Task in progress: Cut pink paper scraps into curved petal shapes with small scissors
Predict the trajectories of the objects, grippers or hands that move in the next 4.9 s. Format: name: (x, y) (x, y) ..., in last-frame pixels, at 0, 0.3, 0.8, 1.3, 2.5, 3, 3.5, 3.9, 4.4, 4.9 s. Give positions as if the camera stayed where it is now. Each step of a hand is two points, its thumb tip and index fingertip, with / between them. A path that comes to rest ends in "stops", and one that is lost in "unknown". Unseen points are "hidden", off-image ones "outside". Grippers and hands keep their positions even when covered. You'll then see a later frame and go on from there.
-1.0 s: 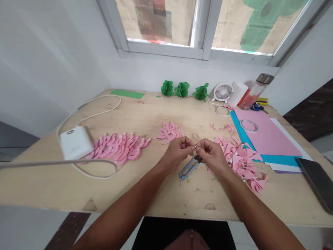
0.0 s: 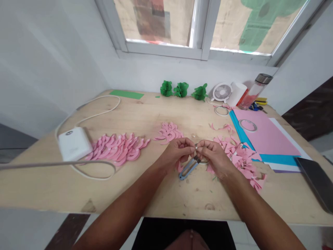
curved pink paper petal: (182, 160) (181, 160) (181, 158) (181, 158) (180, 158) (181, 162) (178, 155) (178, 153) (190, 145) (192, 139)
left hand: (196, 150)/(193, 150) (196, 149)/(194, 149) (196, 149)/(193, 149) (195, 150)/(192, 149) (196, 151)/(192, 150) (195, 148)/(194, 147) (181, 136)/(181, 131) (183, 137)/(186, 130) (189, 143)/(194, 129) (193, 144)/(192, 137)
right hand: (196, 149)/(196, 151) (196, 149)/(196, 151) (195, 148)/(196, 151) (195, 149)/(195, 152) (195, 150)/(196, 152) (199, 149)/(199, 152) (189, 165)/(190, 166) (186, 168)/(188, 169) (203, 148)/(203, 151) (203, 148)/(203, 150)

